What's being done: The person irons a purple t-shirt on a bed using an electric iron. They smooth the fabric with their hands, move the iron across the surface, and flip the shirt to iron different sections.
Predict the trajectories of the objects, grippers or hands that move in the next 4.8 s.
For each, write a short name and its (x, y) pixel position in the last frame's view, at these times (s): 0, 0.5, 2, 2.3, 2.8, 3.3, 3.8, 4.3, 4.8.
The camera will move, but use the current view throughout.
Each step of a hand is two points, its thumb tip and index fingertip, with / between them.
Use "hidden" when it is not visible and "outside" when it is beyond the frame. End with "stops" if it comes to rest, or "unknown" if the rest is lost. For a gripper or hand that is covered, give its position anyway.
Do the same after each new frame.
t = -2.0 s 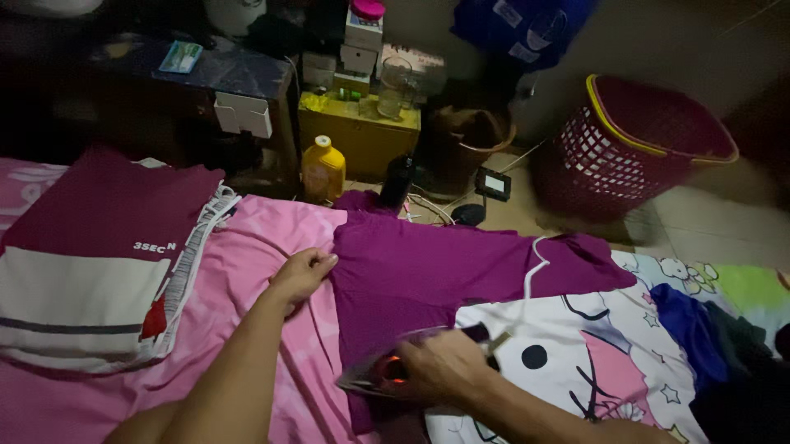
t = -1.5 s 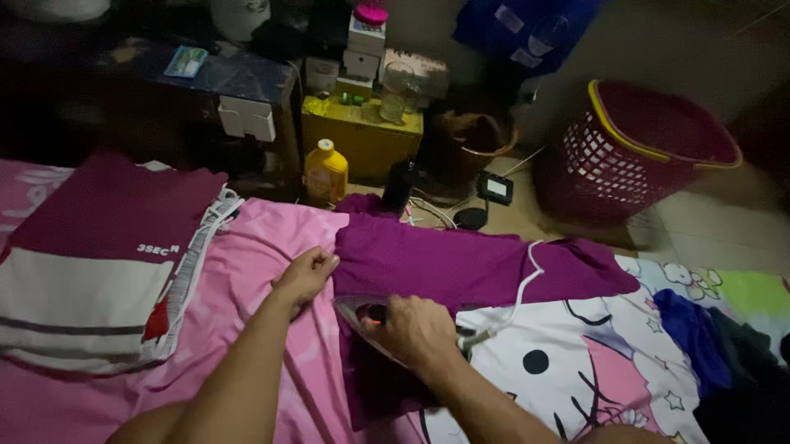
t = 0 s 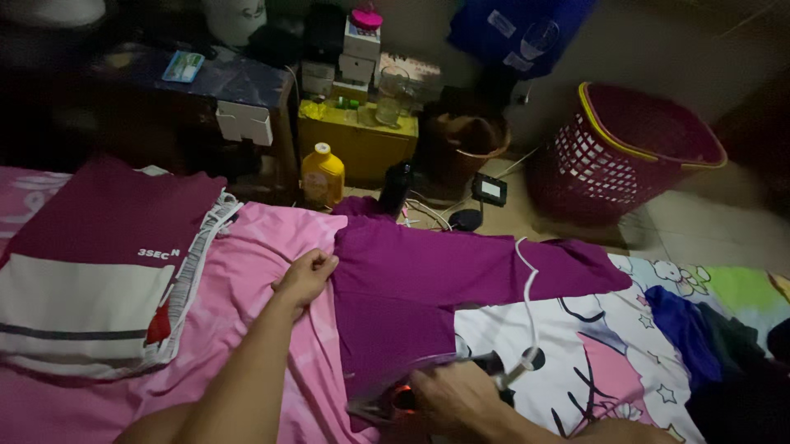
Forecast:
electric iron: (420, 397) (425, 374) (404, 390) (396, 323) (424, 410) (378, 324) (454, 331) (386, 344) (513, 365)
left hand: (336, 260)/(332, 269) (350, 297)/(336, 291) (346, 288)/(332, 291) (343, 287)/(331, 291) (344, 285)/(333, 281) (346, 263)/(333, 264) (344, 258)/(330, 264) (343, 257)/(333, 262) (369, 276)/(339, 276)
right hand: (406, 399)/(422, 388) (394, 382)/(405, 359) (384, 408)/(408, 379) (365, 325)/(401, 311) (407, 433)/(418, 403) (343, 314)/(384, 316) (426, 321)/(454, 322) (355, 342)/(391, 340) (508, 392)/(514, 378)

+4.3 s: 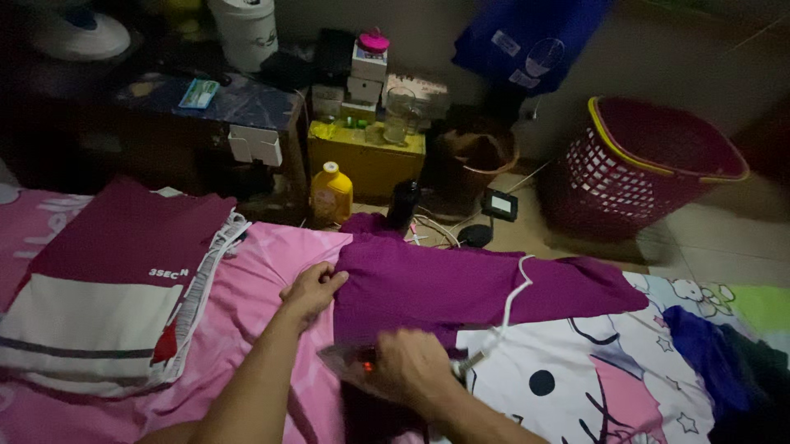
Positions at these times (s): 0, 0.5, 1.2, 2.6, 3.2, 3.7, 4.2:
electric iron: (385, 370) (518, 393) (681, 363) stops
purple t-shirt: (430, 294) (430, 294) (430, 288) (419, 353) (422, 397) (429, 361) (419, 341)
left hand: (346, 277)/(337, 281) (371, 297)/(341, 296) (346, 273)/(352, 289) (100, 388)/(101, 362) outside/(129, 436) (381, 270)/(393, 253) (385, 242)/(370, 238)
right hand: (354, 367)/(391, 364) (513, 421)/(520, 406) (619, 296)/(623, 300) (710, 436)/(697, 412) outside (566, 271)/(567, 294) (572, 249)/(577, 261)

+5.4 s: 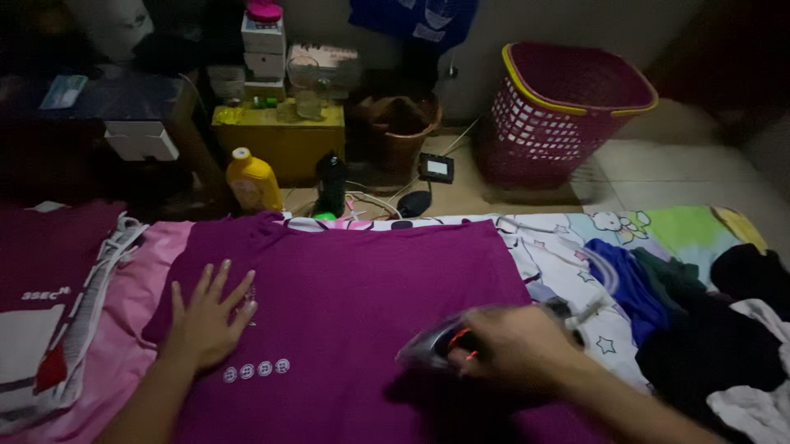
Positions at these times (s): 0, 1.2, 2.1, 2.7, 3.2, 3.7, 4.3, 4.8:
electric iron: (475, 349) (433, 383) (452, 267) (441, 270) (473, 240) (408, 252) (362, 237) (329, 252)
purple t-shirt: (364, 335) (364, 335) (364, 335) (364, 335) (375, 316) (378, 315) (373, 314) (372, 318)
left hand: (253, 307)/(251, 269) (244, 284)/(238, 252) (244, 282)/(237, 251) (300, 235)/(305, 217) (287, 224)/(282, 221) stops
right hand: (464, 363)/(478, 334) (413, 415)/(429, 379) (426, 260)/(458, 255) (421, 267)/(448, 250) (448, 230)/(470, 224) (387, 245)/(419, 233) (329, 231)/(366, 225) (297, 238)/(331, 226)

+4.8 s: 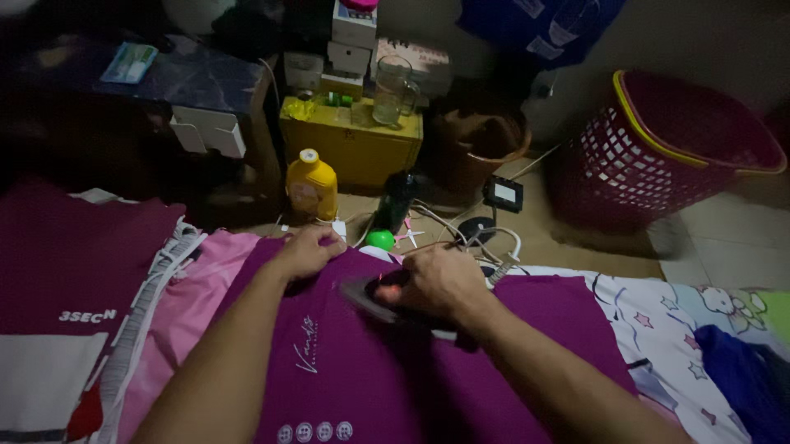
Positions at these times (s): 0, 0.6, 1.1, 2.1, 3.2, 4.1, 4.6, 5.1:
electric iron: (407, 305) (387, 318) (404, 289) (476, 364) (618, 369) (627, 387) (452, 396) outside
purple t-shirt: (420, 364) (423, 368) (421, 368) (417, 362) (414, 384) stops
left hand: (343, 246)/(338, 245) (345, 246)/(340, 244) (341, 242)/(339, 243) (354, 256)/(345, 247) (359, 268)/(354, 242) (342, 352)/(343, 312) (336, 354)/(336, 312) (332, 346)/(334, 308)
right hand: (378, 287)/(412, 273) (364, 303)/(406, 291) (369, 273)/(409, 268) (461, 370)/(492, 344) (601, 350)/(643, 370) (606, 361)/(642, 383) (432, 400)/(458, 381) outside

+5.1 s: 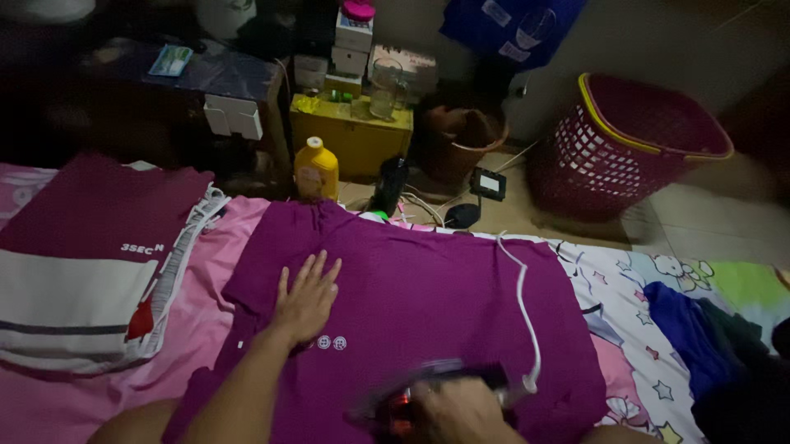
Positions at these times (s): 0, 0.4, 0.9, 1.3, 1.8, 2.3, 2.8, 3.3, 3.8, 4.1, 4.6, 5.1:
electric iron: (426, 401) (521, 336) (366, 352) (419, 424) (379, 341) (378, 293) (497, 381) (459, 290) (460, 384) (541, 327) (451, 392) (552, 301)
left hand: (333, 288)/(335, 261) (325, 298)/(331, 269) (307, 297)/(315, 270) (303, 290)/(311, 267) (297, 289)/(297, 260) (304, 298)/(297, 262) (305, 293)/(301, 258) (360, 302)/(360, 271) (357, 301)/(357, 270) stops
right hand: (429, 402)/(420, 385) (505, 331)/(536, 333) (341, 358)/(378, 352) (417, 430)/(413, 413) (368, 341)/(390, 330) (356, 279)/(393, 284) (482, 393)/(495, 371) (443, 277)/(480, 283) (438, 405)/(464, 384) (526, 318)/(566, 329) (427, 422)/(450, 398) (529, 277)/(563, 309)

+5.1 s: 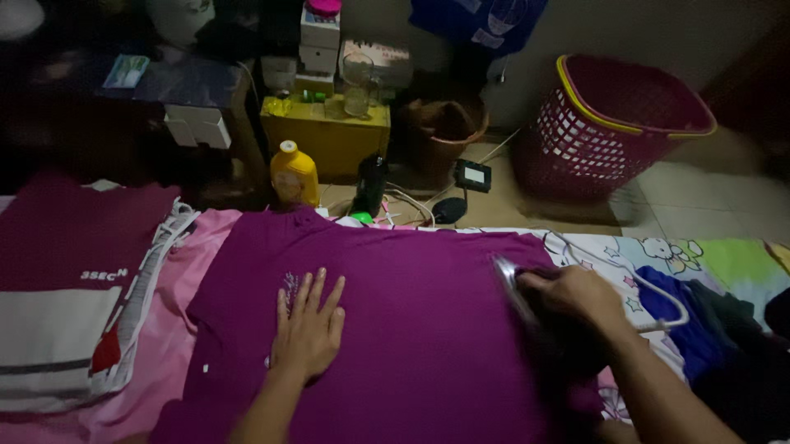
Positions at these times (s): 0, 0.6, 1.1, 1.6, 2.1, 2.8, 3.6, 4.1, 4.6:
electric iron: (543, 302) (550, 264) (422, 273) (379, 283) (327, 270) (264, 279) (245, 287) stops
purple t-shirt: (383, 333) (383, 333) (383, 333) (383, 333) (383, 333) (383, 301) stops
left hand: (341, 310)/(339, 276) (341, 309)/(339, 272) (343, 310)/(341, 274) (231, 292)/(191, 289) (225, 251)/(204, 242) (242, 204)/(244, 211) (242, 208)/(239, 214) (245, 208)/(243, 213) (245, 207)/(244, 210)
right hand: (518, 278)/(555, 309) (527, 243)/(554, 248) (405, 274)/(431, 257) (365, 285)/(389, 265) (303, 271)/(336, 262) (239, 275)/(283, 269) (215, 293)/(267, 288) (217, 283)/(262, 270) (232, 282)/(262, 273)

